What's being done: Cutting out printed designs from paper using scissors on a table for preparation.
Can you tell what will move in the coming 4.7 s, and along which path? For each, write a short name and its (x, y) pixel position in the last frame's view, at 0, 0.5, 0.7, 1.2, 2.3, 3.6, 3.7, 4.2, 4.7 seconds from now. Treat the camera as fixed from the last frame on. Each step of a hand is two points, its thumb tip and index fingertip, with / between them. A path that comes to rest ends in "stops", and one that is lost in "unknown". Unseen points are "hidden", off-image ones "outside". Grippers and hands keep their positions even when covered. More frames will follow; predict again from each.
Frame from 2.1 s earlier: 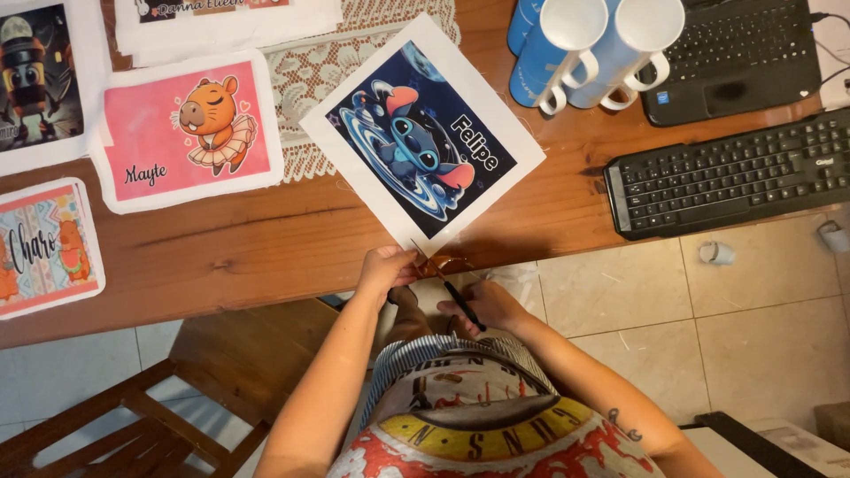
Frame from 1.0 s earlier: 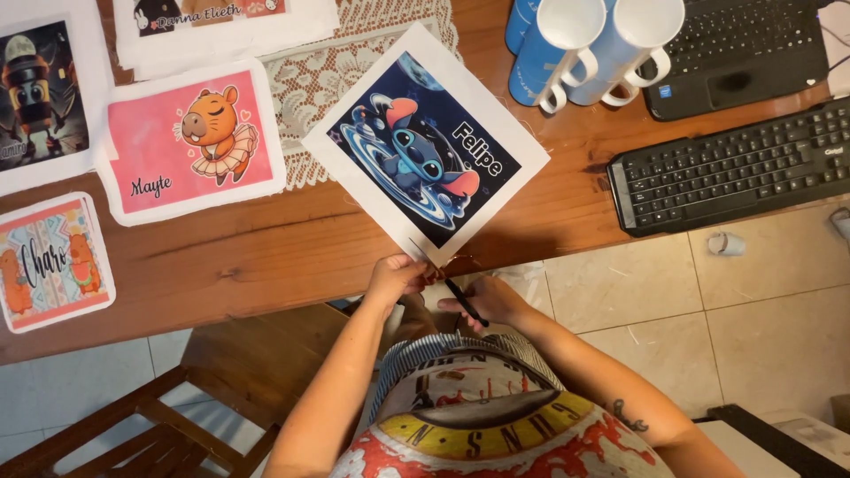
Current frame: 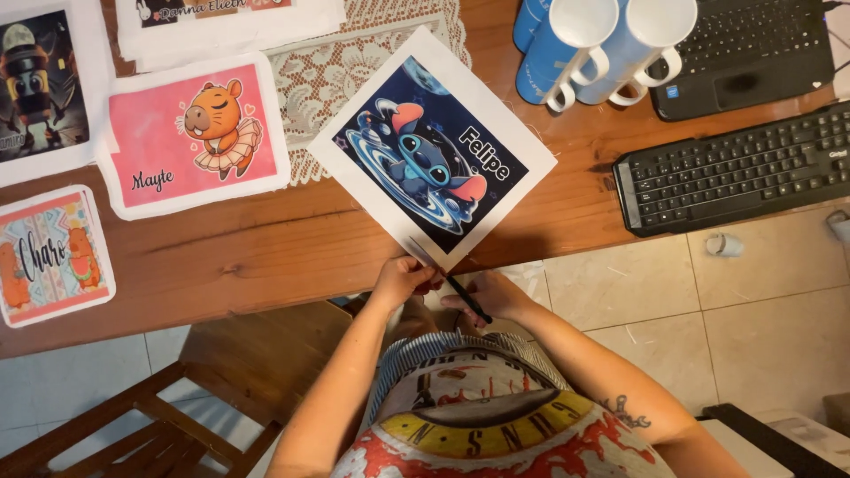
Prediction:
Stitch 'Felipe' printed sheet: (432, 149) (430, 154) (431, 157) (430, 159) (427, 159) (426, 163) stops
black-handled scissors: (452, 281) (450, 282) (446, 281) (442, 279) (432, 270) (426, 265) (423, 262) (419, 259) (413, 254)
left hand: (442, 270)/(437, 278) (439, 274)/(433, 282) (440, 280)/(436, 284) (439, 285)/(438, 285) (442, 287)/(441, 289) (440, 289)/(434, 291) (440, 287)/(433, 291) (440, 277)/(435, 281) (431, 288)/(426, 286)
right hand: (441, 306)/(469, 315) (441, 309)/(471, 316) (444, 304)/(463, 314) (447, 304)/(459, 314) (439, 295)/(441, 301) (437, 274)/(445, 284) (428, 279)/(435, 288) (431, 270)/(443, 279) (441, 261)/(454, 269)

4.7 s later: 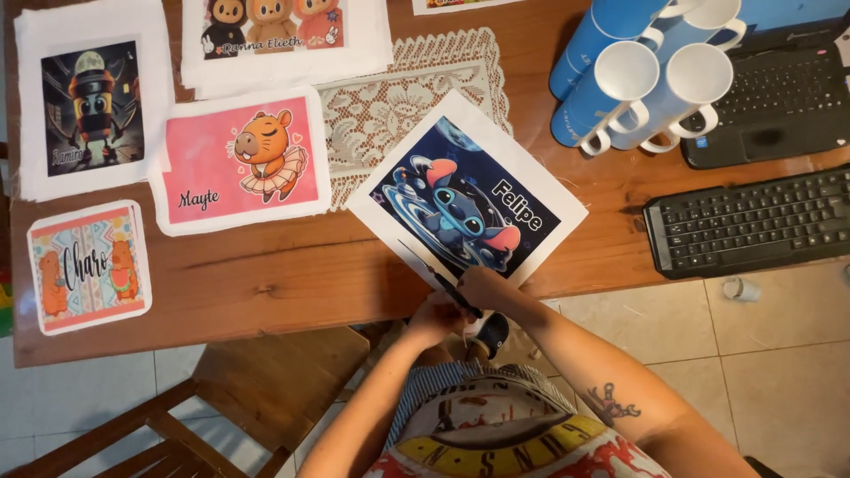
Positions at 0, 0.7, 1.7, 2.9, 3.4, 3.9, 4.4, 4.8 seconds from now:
black-handled scissors: (442, 281) (435, 278) (425, 270) (408, 259) (401, 253) (394, 250) (389, 246) (381, 245)
white trimmed strip: hidden hidden (452, 304) (452, 301) (447, 297) (443, 291) (437, 286) (433, 283)
left hand: (463, 317)/(457, 314) (473, 320)/(462, 319) (474, 326)/(455, 331) (474, 328)/(464, 328) stops
right hand: (469, 290)/(482, 299) (449, 287)/(460, 296) (439, 287)/(452, 291) (418, 269)/(424, 282) (407, 266)/(418, 284) (399, 264)/(412, 279) (394, 260)/(408, 275) (388, 260)/(404, 275)

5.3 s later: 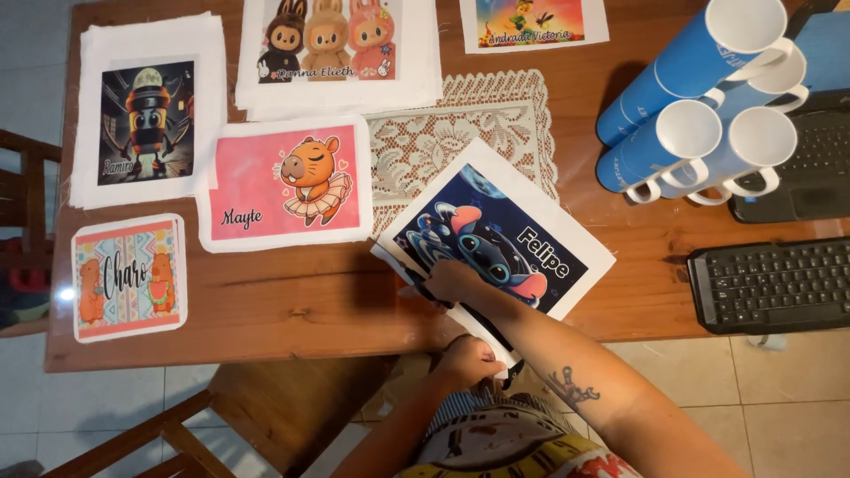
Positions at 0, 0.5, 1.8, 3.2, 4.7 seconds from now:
Stitch 'Felipe' printed sheet: (494, 246) (494, 246) (492, 254) (484, 265) (500, 232)
black-handled scissors: (413, 275) (407, 273) (464, 329) (706, 396) (606, 388)
white trimmed strip: (458, 313) (454, 312) (489, 355) hidden hidden
left hand: (499, 369)/(490, 371) (501, 368)/(491, 370) (535, 404)/(520, 401) (532, 260)/(517, 220) (453, 317)/(431, 301)
right hand: (420, 292)/(433, 311) (415, 286)/(423, 306) (463, 343)/(485, 351) (676, 410)/(708, 384) (597, 410)/(608, 419)

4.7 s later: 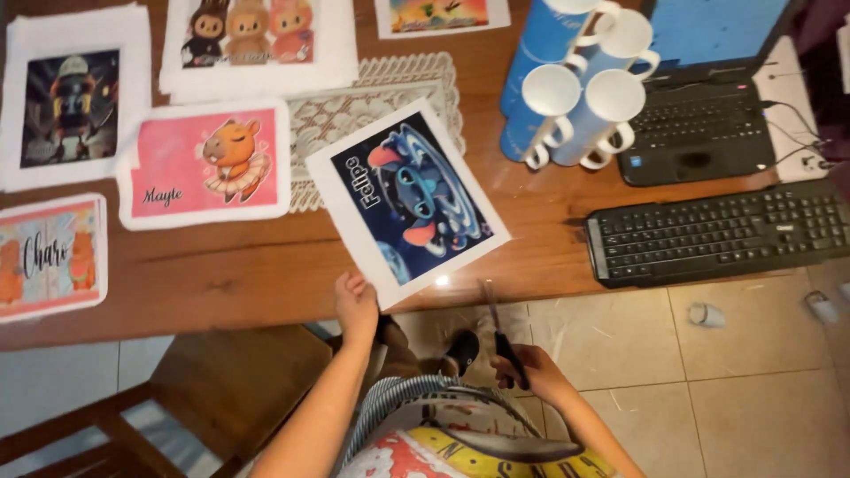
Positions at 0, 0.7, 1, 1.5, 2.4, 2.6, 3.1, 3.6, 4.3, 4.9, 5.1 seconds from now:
black-handled scissors: (502, 341) (445, 340) (435, 336) (436, 333) (436, 332) (436, 332) (436, 332) (436, 332) (432, 328) stops
left hand: (367, 285)/(349, 272) (384, 283)/(378, 280) (390, 297)/(392, 306) (410, 297)/(406, 310) (408, 303)/(403, 314) (409, 303)/(403, 315) (409, 304)/(405, 312) (411, 302)/(405, 312) (412, 306)/(404, 315) (414, 313)/(402, 320) (413, 314)/(402, 321)
right hand: (492, 361)/(503, 369) (444, 365)/(454, 381) (431, 362)/(442, 371) (425, 360)/(446, 369) (421, 356)/(446, 367) (421, 355)/(446, 366) (421, 355)/(446, 366) (419, 355)/(445, 368) (415, 353)/(445, 367) stops

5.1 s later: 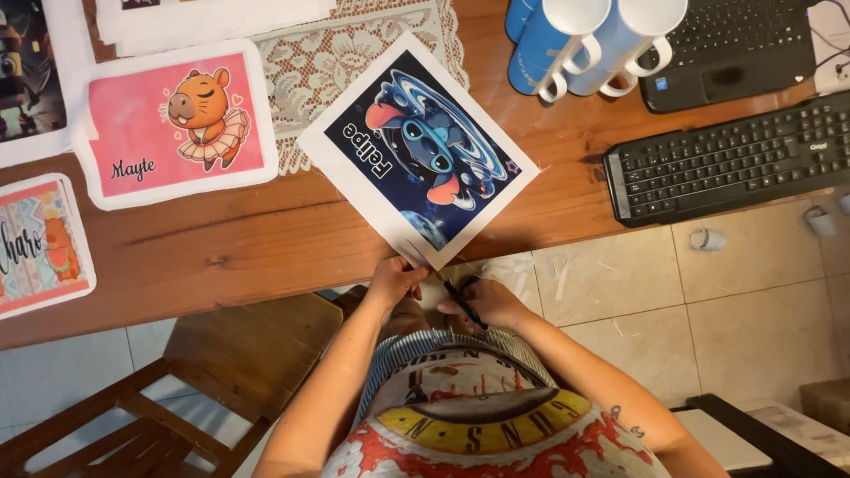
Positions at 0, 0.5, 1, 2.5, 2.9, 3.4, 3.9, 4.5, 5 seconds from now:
Stitch 'Felipe' printed sheet: (418, 149) (419, 152) (417, 155) (418, 161) (421, 165) stops
black-handled scissors: (448, 284) (443, 282) (440, 280) (423, 270) (423, 269) (421, 268) (416, 262) (409, 258) (404, 253)
left hand: (429, 272)/(419, 281) (429, 279)/(421, 287) (429, 279)/(424, 288) (428, 279)/(426, 288) (425, 284)/(425, 289) (419, 288)/(418, 297) (425, 285)/(421, 292) (431, 287)/(421, 306) (430, 286)/(415, 309)
right hand: (435, 310)/(466, 322) (429, 308)/(462, 320) (454, 306)/(461, 317) (430, 290)/(435, 299) (428, 290)/(432, 297) (431, 286)/(439, 294) (427, 276)/(438, 287) (419, 271)/(428, 281) (419, 262)/(426, 273)

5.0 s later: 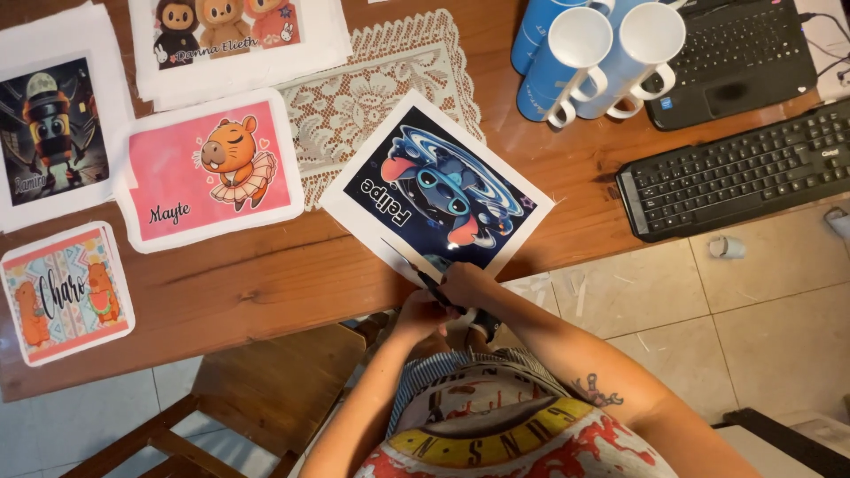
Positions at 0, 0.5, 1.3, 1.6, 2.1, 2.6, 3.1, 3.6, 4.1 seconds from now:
black-handled scissors: (428, 279) (423, 275) (414, 268) (409, 268) (403, 264) (398, 262) (391, 258) (386, 257) (380, 255)
left hand: (456, 310)/(443, 334) (456, 305)/(446, 329) (464, 311)/(445, 314) (459, 313)/(443, 327) (455, 315)/(443, 331) (457, 318)/(444, 325) (457, 318)/(445, 326) (456, 318)/(442, 334) (454, 317)/(444, 336)
right hand: (442, 287)/(450, 297) (435, 285)/(444, 292) (426, 277)/(438, 282) (417, 281)/(430, 291) (409, 280)/(417, 291) (407, 273)/(415, 279) (400, 273)/(409, 283) (396, 266)/(407, 277) (383, 269)/(396, 281)

